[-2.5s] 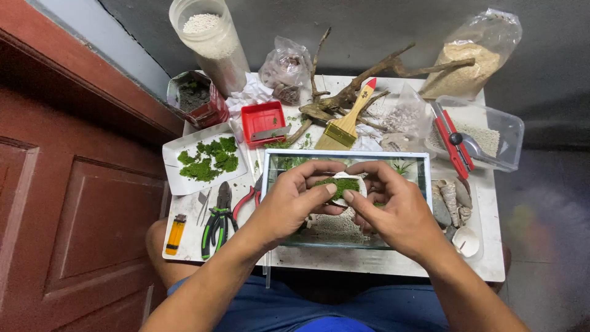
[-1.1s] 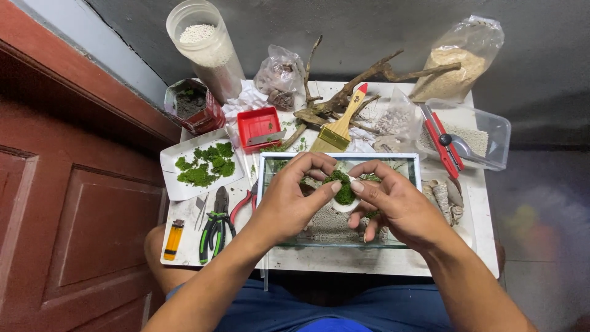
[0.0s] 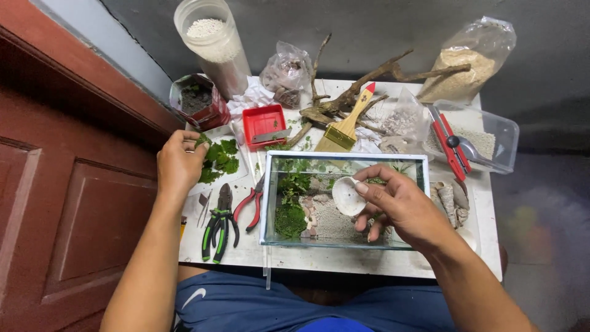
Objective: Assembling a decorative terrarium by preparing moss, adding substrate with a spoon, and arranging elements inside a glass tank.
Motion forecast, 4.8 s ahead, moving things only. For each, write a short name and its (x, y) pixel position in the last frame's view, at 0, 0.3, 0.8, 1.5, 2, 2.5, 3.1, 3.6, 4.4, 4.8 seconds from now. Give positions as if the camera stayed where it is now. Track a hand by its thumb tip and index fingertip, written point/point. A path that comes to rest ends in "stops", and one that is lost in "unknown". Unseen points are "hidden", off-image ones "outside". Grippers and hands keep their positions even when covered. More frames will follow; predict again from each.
white seashell: (348, 196) (350, 199) (353, 183) (376, 134) (342, 111) (348, 105) (331, 115) (326, 112) stops
metal spoon: (478, 157) (478, 157) (478, 157) (478, 157) (478, 157) (478, 157) (478, 157) (476, 153) (496, 132) (498, 137)
left hand: (203, 145)/(196, 138) (202, 137)/(191, 124) (343, 161)/(353, 164) (364, 113)/(378, 117) (336, 93)/(333, 92) (355, 100)/(349, 96) (346, 130)/(337, 103) (308, 95)/(330, 95) (310, 98)/(324, 93) (311, 100)/(323, 95)
right hand: (359, 189)/(353, 184) (360, 185)/(349, 184) (356, 159)/(344, 161) (381, 101)/(394, 101) (341, 160)/(344, 107) (363, 166)/(363, 101) (437, 119)/(440, 114) (486, 154)/(499, 143) (519, 139)/(534, 137) (531, 139)/(532, 141)

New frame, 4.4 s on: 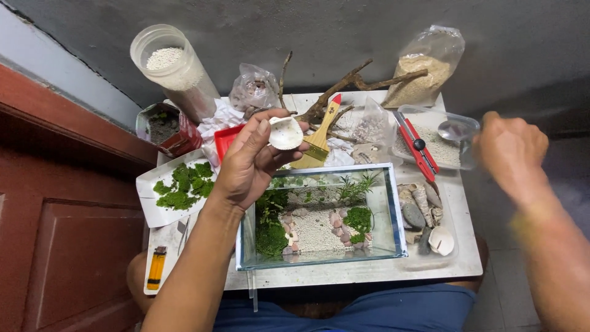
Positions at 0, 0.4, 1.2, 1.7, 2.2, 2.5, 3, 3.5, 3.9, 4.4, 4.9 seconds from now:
white seashell: (285, 134) (286, 135) (287, 133) (286, 133) (284, 133) (282, 133) (184, 126) (115, 152) (125, 149) stops
metal spoon: (459, 132) (462, 136) (454, 144) (460, 142) (447, 144) (454, 131) (457, 81) (130, 111) hidden hidden hidden
left hand: (268, 124)/(284, 116) (270, 126)/(284, 118) (272, 125)/(285, 119) (270, 125)/(286, 117) (268, 124)/(284, 118) (264, 121)/(282, 117) (147, 119)/(190, 109) (78, 149)/(118, 142) (92, 143)/(131, 138) stops
right hand: (481, 137)/(494, 133) (491, 136)/(492, 137) (473, 133)/(468, 135) (486, 135)/(480, 138) (470, 140)/(466, 137) (472, 127)/(471, 128) (487, 78)/(486, 75) (167, 92)/(163, 95) (169, 105)/(164, 108) (175, 113)/(170, 116) (179, 116)/(179, 118)

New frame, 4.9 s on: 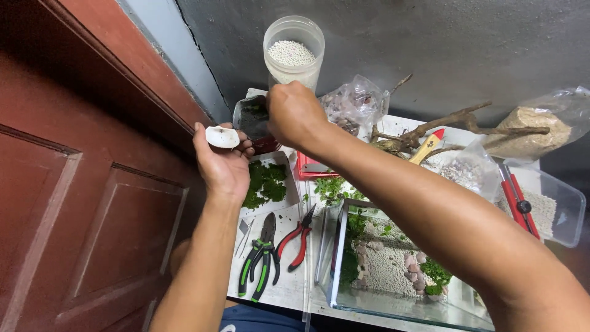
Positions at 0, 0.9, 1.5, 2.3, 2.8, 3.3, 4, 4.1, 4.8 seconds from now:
white seashell: (222, 137) (221, 137) (222, 136) (209, 133) (252, 135) (294, 137) (300, 145) (300, 146) (318, 150)
metal spoon: hidden (266, 114) (259, 119) (274, 111) (289, 114) (316, 126) (332, 130) (331, 149) (350, 152)
left hand: (196, 124)/(228, 128) (194, 125)/(227, 127) (195, 125)/(228, 127) (181, 126)/(209, 120) (227, 111)/(252, 111) (269, 114)/(296, 118) (280, 121)/(304, 124) (283, 124)/(308, 126) (297, 125)/(319, 133)
right hand: (281, 115)/(279, 117) (283, 109)/(279, 107) (279, 115)/(275, 117) (296, 101)/(289, 111) (325, 98)/(315, 104) (345, 125)/(342, 134) (372, 136)/(360, 135) (368, 152)/(353, 148) (391, 161)/(371, 153)

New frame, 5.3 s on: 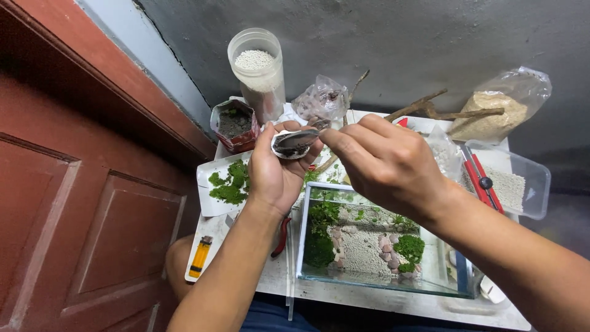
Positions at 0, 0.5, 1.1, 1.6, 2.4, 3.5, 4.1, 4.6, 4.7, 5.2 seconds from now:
white seashell: (289, 147) (286, 143) (286, 142) (289, 149) (293, 147) (284, 148) (195, 153) (201, 155) stops
metal spoon: (301, 138) (312, 119) (304, 128) (304, 130) (317, 127) (310, 137) (229, 115) (227, 120) (229, 120) (236, 122)
left hand: (271, 125)/(295, 127) (266, 123)/(287, 129) (263, 126)/(283, 123) (265, 125)/(291, 116) (272, 126)/(292, 123) (261, 127)/(291, 120) (166, 138)/(196, 130) (174, 142)/(201, 135) stops
right hand: (341, 136)/(326, 133) (339, 128)/(337, 120) (329, 138)/(323, 131) (336, 130)/(332, 122) (347, 116)/(341, 114) (338, 127)/(332, 125) (243, 105)/(242, 108) (246, 112)/(245, 116) (248, 114)/(245, 117) (252, 108)/(251, 111)

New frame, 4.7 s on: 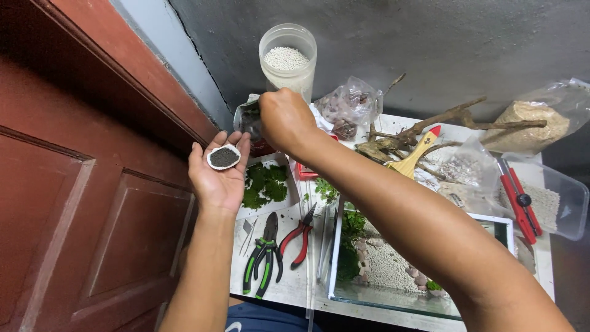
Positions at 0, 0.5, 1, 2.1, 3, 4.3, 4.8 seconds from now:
white seashell: (223, 158) (222, 157) (224, 151) (219, 151) (220, 154) (219, 151) (255, 145)
metal spoon: (254, 121) (261, 123) (278, 111) (269, 114) hidden (270, 116) (273, 124)
left hand: (194, 142)/(224, 136) (193, 142)/(222, 135) (197, 136)/(224, 128) (192, 138)/(219, 128) (192, 142)/(221, 132) (193, 138)/(217, 128) (231, 123)/(253, 122)
right hand: (275, 115)/(271, 119) (279, 109)/(277, 112) (306, 103)/(299, 110) (287, 106)/(284, 110) (269, 114)/(268, 116) (295, 102)/(288, 111) (294, 108)/(286, 108)

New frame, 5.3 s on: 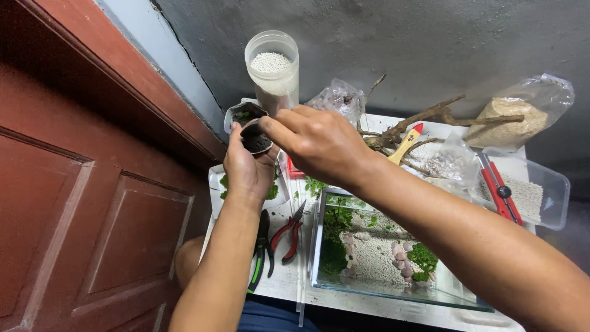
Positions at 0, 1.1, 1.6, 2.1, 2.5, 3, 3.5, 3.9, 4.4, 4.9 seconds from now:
white seashell: (257, 144) (227, 129) (229, 129) (216, 134) (233, 141) (316, 150) (342, 160) (344, 161) (342, 164) (343, 170)
metal spoon: (254, 127) (218, 108) (223, 106) (249, 92) (270, 94) (334, 137) (381, 150) (399, 141) (385, 151) (370, 155)
left hand: (231, 121)/(256, 120) (202, 113)/(221, 103) (203, 113)/(223, 102) (191, 117)/(209, 110) (217, 118)/(229, 114) (285, 119)/(322, 120) (324, 132)/(355, 129) (325, 134)/(352, 132) (321, 134)/(358, 129) (312, 136)/(358, 134)
right hand: (286, 127)/(262, 119) (244, 115)/(234, 111) (245, 112)/(237, 109) (267, 80)/(264, 85) (298, 81)/(291, 83) (368, 119)/(356, 128) (417, 131)/(406, 140) (436, 123)/(426, 133) (418, 130)/(409, 144) (405, 136)/(391, 145)

